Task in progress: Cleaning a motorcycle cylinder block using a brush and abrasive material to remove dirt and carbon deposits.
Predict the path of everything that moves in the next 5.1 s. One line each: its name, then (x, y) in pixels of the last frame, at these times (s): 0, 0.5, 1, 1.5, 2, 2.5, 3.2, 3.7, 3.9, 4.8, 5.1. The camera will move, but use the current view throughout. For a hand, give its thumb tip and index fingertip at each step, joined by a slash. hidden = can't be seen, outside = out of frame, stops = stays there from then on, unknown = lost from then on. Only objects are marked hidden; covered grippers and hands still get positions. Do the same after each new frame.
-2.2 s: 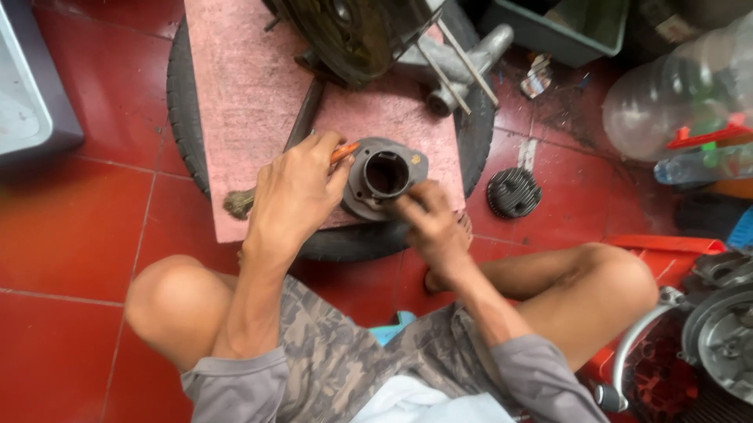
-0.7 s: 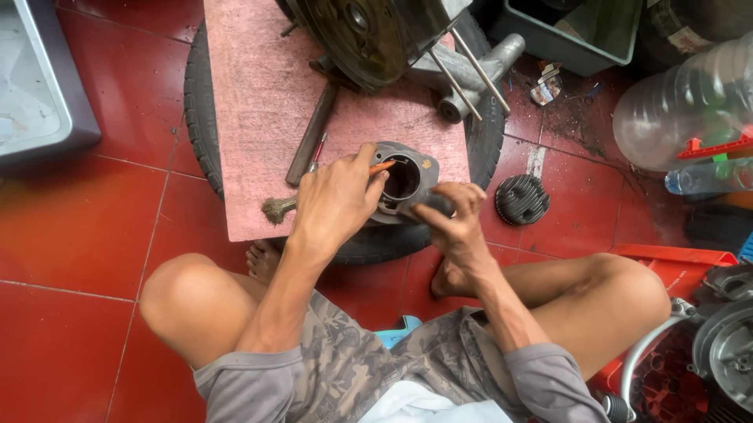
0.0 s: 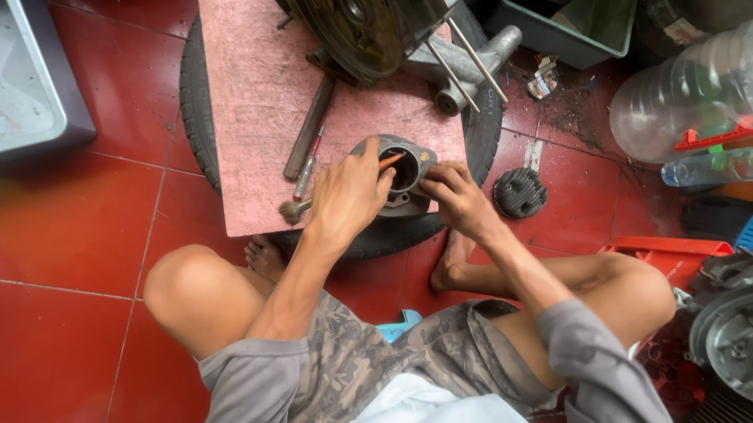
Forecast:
orange-handled paintbrush: (344, 186) (351, 184) (353, 180) (354, 180) (358, 181) (355, 181) (352, 180) (386, 172) (407, 229) (436, 254) (434, 248)
dark square of sandpaper: (421, 190) (412, 200) (413, 199) (397, 210) (402, 205) (405, 205) (505, 160) (448, 158) (417, 118) (408, 108) (407, 107)
grey metal cylinder block: (395, 175) (396, 176) (396, 178) (397, 176) (400, 174) (396, 176) (404, 178) (423, 205) (423, 205) (405, 185) (404, 184)
left hand: (387, 175)/(373, 155) (376, 172)/(381, 162) (376, 171)/(386, 150) (381, 174)/(386, 148) (383, 171)/(387, 146) (380, 170)/(380, 166) (401, 160)/(387, 134) (432, 160)/(417, 160) (395, 136)/(391, 143) (404, 126)/(393, 135) (405, 123)/(393, 133)
right hand: (434, 182)/(417, 182) (426, 209)/(414, 191) (424, 204)/(411, 188) (416, 217)/(401, 202) (422, 222)/(406, 203) (424, 212)/(407, 196) (507, 156)/(529, 138) (386, 245)/(404, 225) (404, 252)/(412, 241) (424, 228)/(419, 232) (429, 224)/(406, 234)

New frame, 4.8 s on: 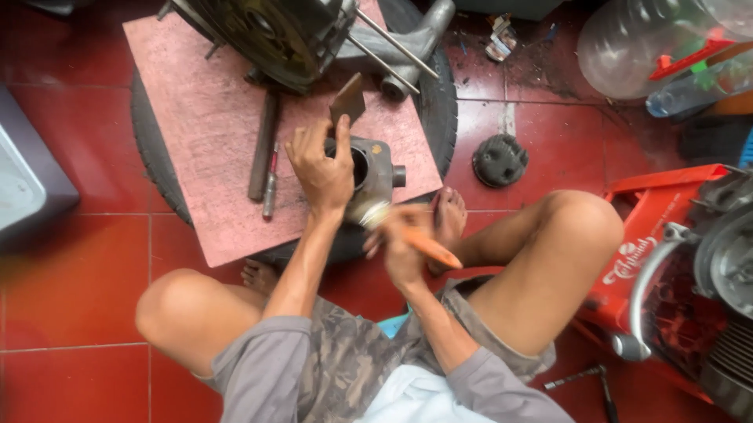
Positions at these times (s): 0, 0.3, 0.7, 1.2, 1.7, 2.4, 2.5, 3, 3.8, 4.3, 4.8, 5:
orange-handled paintbrush: (409, 235) (405, 230) (439, 167) (446, 177) (398, 227) (404, 231) (440, 221) (461, 140) (433, 140) (409, 159) (412, 122) (420, 115)
dark square of sandpaper: (347, 101) (344, 100) (345, 93) (338, 101) (330, 98) (357, 112) (356, 112) (369, 117) (394, 160) (406, 182) (383, 131) (389, 106)
grey metal cylinder block: (360, 175) (357, 174) (360, 173) (359, 175) (355, 172) (358, 176) (359, 177) (354, 173) (354, 164) (351, 163) stops
left hand: (347, 119)/(340, 130) (347, 117)/(338, 128) (344, 112)/(337, 126) (338, 113)/(335, 129) (333, 112)/(330, 128) (355, 125)/(349, 125) (354, 126)/(347, 125) (359, 128)/(355, 129) (372, 157)/(356, 167) (366, 167)/(350, 166) (320, 137)/(322, 131) (330, 144)/(334, 135)
right hand: (392, 212)/(389, 217) (396, 207)/(377, 222) (424, 139)/(410, 156) (425, 155)/(427, 153) (361, 220)/(359, 223) (378, 223)/(386, 239) (424, 199)/(420, 221) (435, 129)/(428, 128) (427, 155)/(435, 153) (406, 180)/(407, 173) (388, 130)/(398, 133) (391, 105)/(402, 102)

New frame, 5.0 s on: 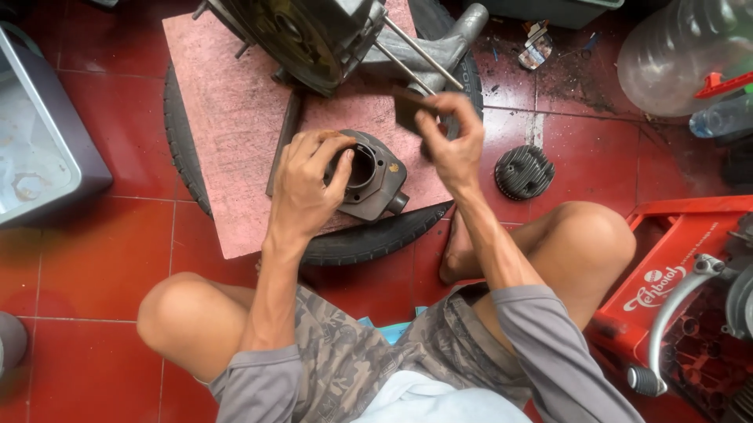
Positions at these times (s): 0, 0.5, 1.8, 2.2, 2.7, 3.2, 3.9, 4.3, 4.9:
dark square of sandpaper: (413, 114) (411, 156) (395, 158) (395, 166) (393, 147) (393, 189) (391, 172) (389, 174) (380, 188)
left hand: (350, 152)/(354, 143) (359, 158)/(356, 136) (367, 182)/(352, 138) (368, 183)/(351, 138) (367, 184)/(351, 139) (365, 183)/(348, 137) (366, 182)/(350, 135) (367, 178)/(349, 134) (363, 184)/(347, 137)
right hand: (415, 113)/(426, 111) (400, 142)/(405, 142) (382, 159)/(387, 155) (384, 162)/(385, 159) (382, 147)/(387, 145) (390, 195)/(394, 187) (383, 177)/(389, 165) (385, 176)/(389, 163) (375, 186)/(380, 182)

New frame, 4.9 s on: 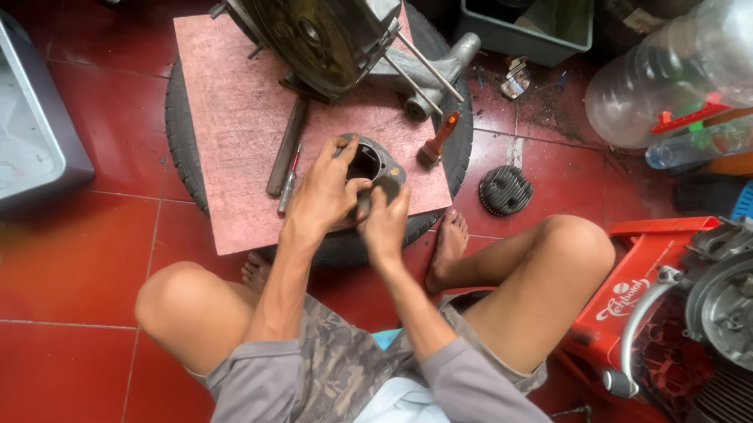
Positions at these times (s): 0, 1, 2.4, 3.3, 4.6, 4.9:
dark square of sandpaper: (382, 192) (396, 154) (403, 155) (397, 167) stops
left hand: (368, 186)/(354, 141) (353, 164)/(352, 141) (362, 160)/(356, 144) (386, 151)/(390, 150) (385, 152)/(386, 143) (388, 145)/(390, 141)
right hand: (378, 189)/(382, 186) (393, 153)/(389, 158) (394, 164)/(395, 154) (389, 180)/(390, 186) (383, 170)/(378, 176) (388, 174)/(388, 162)

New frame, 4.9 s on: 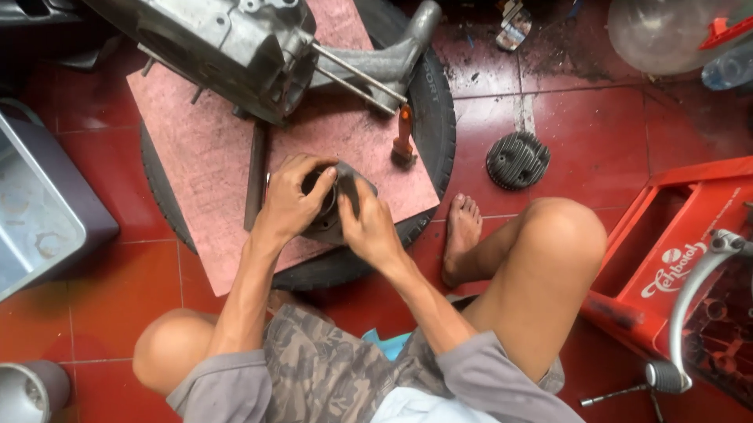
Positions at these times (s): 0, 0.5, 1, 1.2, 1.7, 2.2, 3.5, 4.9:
dark square of sandpaper: (347, 188) (351, 193) (357, 190) (343, 225) (363, 201) (380, 170) (369, 157) (357, 157)
left hand: (334, 170)/(339, 163) (329, 162)/(335, 170) (302, 158)/(311, 141) (305, 162)/(303, 137) (319, 169)/(302, 142) (307, 206)/(325, 205) (307, 200)/(310, 191) (348, 210)/(318, 171)
right hand: (340, 201)/(340, 186) (346, 203)/(348, 180) (350, 196)/(352, 184) (336, 221)/(341, 209) (361, 200)/(365, 192) (374, 174)/(377, 167) (365, 165)/(369, 150) (363, 163)/(356, 156)

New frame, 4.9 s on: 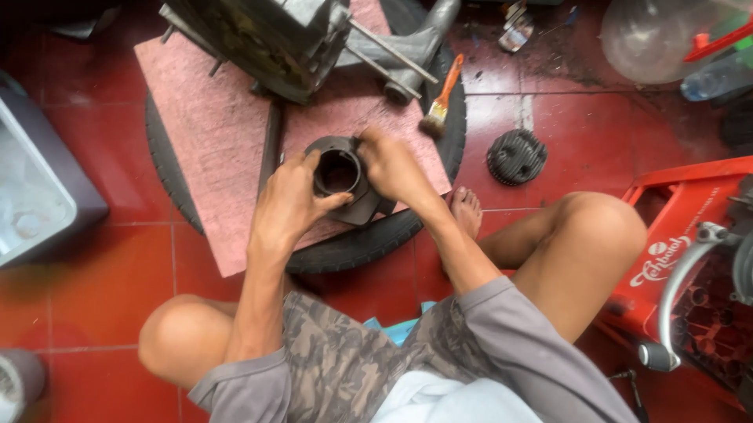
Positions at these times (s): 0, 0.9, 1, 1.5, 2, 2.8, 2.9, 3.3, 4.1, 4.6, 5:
orange-handled paintbrush: (444, 96) (444, 96) (444, 96) (444, 96) (444, 96) (385, 144) (377, 175) (379, 199) (403, 185) (416, 182) (401, 206)
dark square of sandpaper: (359, 146) (374, 181) (367, 158) (439, 201) (240, 188) (266, 186) (273, 183) (267, 183) (265, 191) (265, 192) (275, 191)
left hand: (348, 198)/(319, 158) (347, 204)/(316, 160) (347, 201)/(318, 155) (288, 168)/(276, 176) (241, 181)/(235, 184) (278, 177)/(279, 160) (289, 182)/(286, 158) (292, 185)/(272, 154) (289, 183)/(275, 159) (290, 181)/(276, 158) (298, 180)/(284, 158)
right hand: (365, 152)/(357, 145) (382, 172)/(374, 170) (364, 162)/(357, 156) (453, 190)/(452, 193) (468, 102)/(478, 88) (355, 143)/(364, 132) (345, 167)/(348, 165) (365, 173)/(361, 194) (387, 170)/(384, 181) (403, 160)/(403, 178) (388, 187)/(387, 183)

